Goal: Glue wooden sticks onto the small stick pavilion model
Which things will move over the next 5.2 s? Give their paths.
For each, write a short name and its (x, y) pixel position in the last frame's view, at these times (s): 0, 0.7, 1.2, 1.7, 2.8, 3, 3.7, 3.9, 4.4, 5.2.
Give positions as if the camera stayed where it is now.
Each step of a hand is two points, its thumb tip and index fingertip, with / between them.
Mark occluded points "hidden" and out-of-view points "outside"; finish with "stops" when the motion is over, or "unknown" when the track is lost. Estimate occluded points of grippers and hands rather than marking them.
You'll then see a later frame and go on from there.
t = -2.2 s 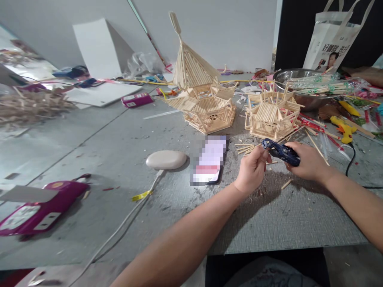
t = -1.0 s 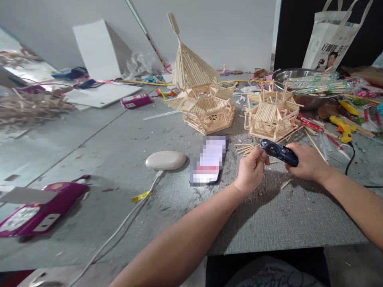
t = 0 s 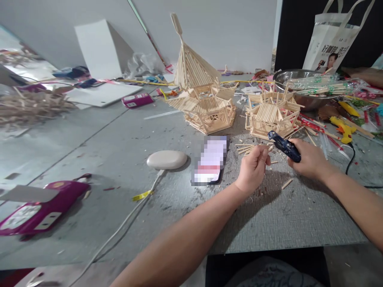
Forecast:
dark blue cutting pliers: (285, 147) (281, 152) (280, 152) (280, 153) (281, 149) (287, 143) (283, 150) (285, 150) stops
short wooden stick: (269, 148) (264, 151) (263, 152) (263, 152) (268, 148) (266, 147) (267, 145) (271, 147) (279, 134) (278, 115)
left hand: (267, 151)/(269, 155) (268, 151)/(267, 162) (266, 152)/(267, 162) (266, 152)/(267, 164) (269, 149)/(268, 158) (264, 144)/(264, 153) (268, 145)/(268, 145) (270, 139)/(263, 143) (278, 134)/(273, 139) (276, 121)/(271, 131)
right hand: (289, 157)/(285, 146) (290, 164)/(284, 153) (289, 164)/(284, 152) (289, 164)/(285, 155) (289, 159)/(288, 154) (291, 153)/(292, 143) (283, 156)/(283, 143) (279, 154)/(277, 149) (287, 133)/(284, 137) (285, 117)/(282, 115)

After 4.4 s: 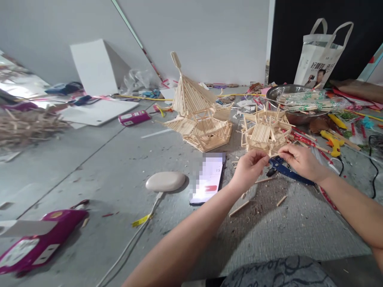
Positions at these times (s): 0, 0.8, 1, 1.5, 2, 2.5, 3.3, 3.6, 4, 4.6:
short wooden stick: (273, 156) (272, 136) stops
left hand: (272, 158)/(267, 161) (270, 143)/(265, 152) (272, 139)/(268, 149) (273, 139)/(268, 149) (273, 142)/(268, 149) (273, 140)/(268, 149) (273, 140)/(268, 150) (272, 139)/(269, 151) (273, 144)/(269, 148) (272, 140)/(268, 149)
right hand: (280, 155)/(278, 157) (278, 138)/(276, 135) (278, 139)/(272, 136) (275, 144)/(268, 139) stops

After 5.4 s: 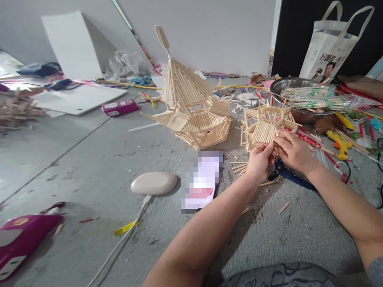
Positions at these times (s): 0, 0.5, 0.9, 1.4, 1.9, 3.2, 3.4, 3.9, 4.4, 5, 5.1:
short wooden stick: (275, 137) (274, 137) (274, 137) (274, 137) (274, 139) (275, 138) (275, 138) (275, 138) (289, 150) (296, 156) (291, 155)
left hand: (277, 142)/(273, 150) (276, 142)/(271, 150) (276, 140)/(271, 150) (276, 139)/(273, 150) (278, 143)/(273, 150) (278, 140)/(271, 150) (278, 140)/(271, 149) (277, 141)/(272, 149) (293, 160)/(286, 166) (295, 163)/(289, 169) (291, 158)/(288, 162)
right hand: (278, 147)/(272, 139) (278, 148)/(272, 139) (278, 147)/(272, 137) (277, 146)/(271, 137) (278, 146)/(271, 136) (278, 146)/(272, 136) (278, 147)/(272, 136) (280, 147)/(273, 133) (317, 137)/(312, 133) (294, 157)/(297, 158) (293, 157)/(295, 157)

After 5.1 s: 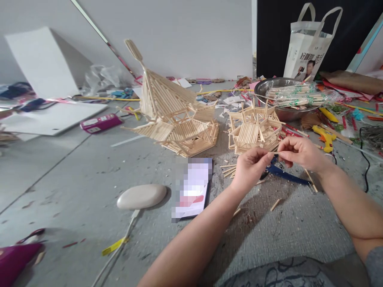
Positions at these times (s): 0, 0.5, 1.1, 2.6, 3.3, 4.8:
dark blue cutting pliers: (279, 171) (274, 167) (283, 165) (275, 153) stops
short wooden stick: (275, 153) (258, 143) (242, 141) (256, 155) (254, 157) (251, 156)
left hand: (274, 156)/(272, 161) (261, 147)/(264, 150) (246, 145)/(248, 149) (256, 158)/(264, 157) (252, 158)/(261, 159) (254, 158)/(256, 166)
right hand: (276, 155)/(279, 155) (277, 174)/(281, 170) (297, 167)/(298, 167) (280, 161)/(271, 143) (282, 158)/(275, 144) (283, 160)/(276, 147)

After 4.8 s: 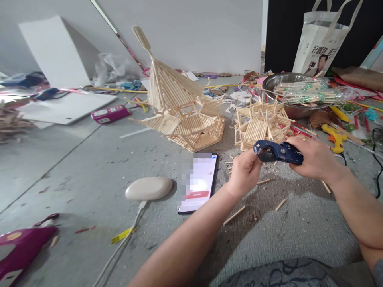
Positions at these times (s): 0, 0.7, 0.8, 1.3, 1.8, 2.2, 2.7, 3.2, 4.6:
dark blue cutting pliers: (279, 151) (280, 152) (280, 152) (281, 152) (280, 151) (280, 151) (290, 143) (280, 171) (283, 174)
short wooden stick: (259, 154) (260, 155) (260, 155) (261, 154) (259, 154) (259, 153) (265, 148) (252, 150) (270, 146)
left hand: (263, 155)/(265, 164) (264, 155)/(265, 164) (263, 155)/(266, 164) (263, 155)/(265, 165) (263, 155)/(261, 168) (264, 154)/(261, 167) (266, 152)/(267, 157) (262, 148)/(258, 151) (267, 147)/(266, 148)
right hand: (292, 159)/(284, 145) (292, 159)/(284, 144) (293, 159)/(283, 144) (293, 158)/(284, 144) (293, 159)/(284, 146) (292, 160)/(284, 147) (297, 155)/(291, 141) (291, 179)/(283, 171) unknown

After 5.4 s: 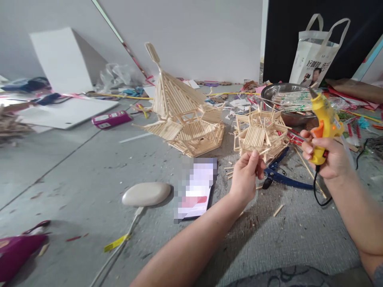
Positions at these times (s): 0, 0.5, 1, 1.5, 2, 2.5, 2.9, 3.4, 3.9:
short wooden stick: (263, 151) (279, 161) (283, 167) (285, 169) (284, 170) (284, 169) (284, 168) (268, 153) (270, 154)
yellow hot glue gun: (324, 124) (301, 136) (297, 132) (281, 134) (280, 134) (282, 135) (284, 132) (315, 145) (313, 146)
left hand: (259, 149)/(261, 160) (280, 165)/(276, 173) (282, 174)/(281, 180) (283, 175)/(282, 182) (283, 176)/(282, 183) (282, 175)/(282, 182) (282, 174)/(281, 182) (271, 158)/(270, 166) (271, 159)/(272, 166)
right hand: (310, 140)/(304, 137) (288, 156)/(287, 145) (298, 144)/(307, 150) (279, 144)/(299, 148) (277, 144)/(300, 147) (280, 145)/(296, 147) (281, 141)/(299, 148) (318, 149)/(312, 152) (315, 153)/(312, 161)

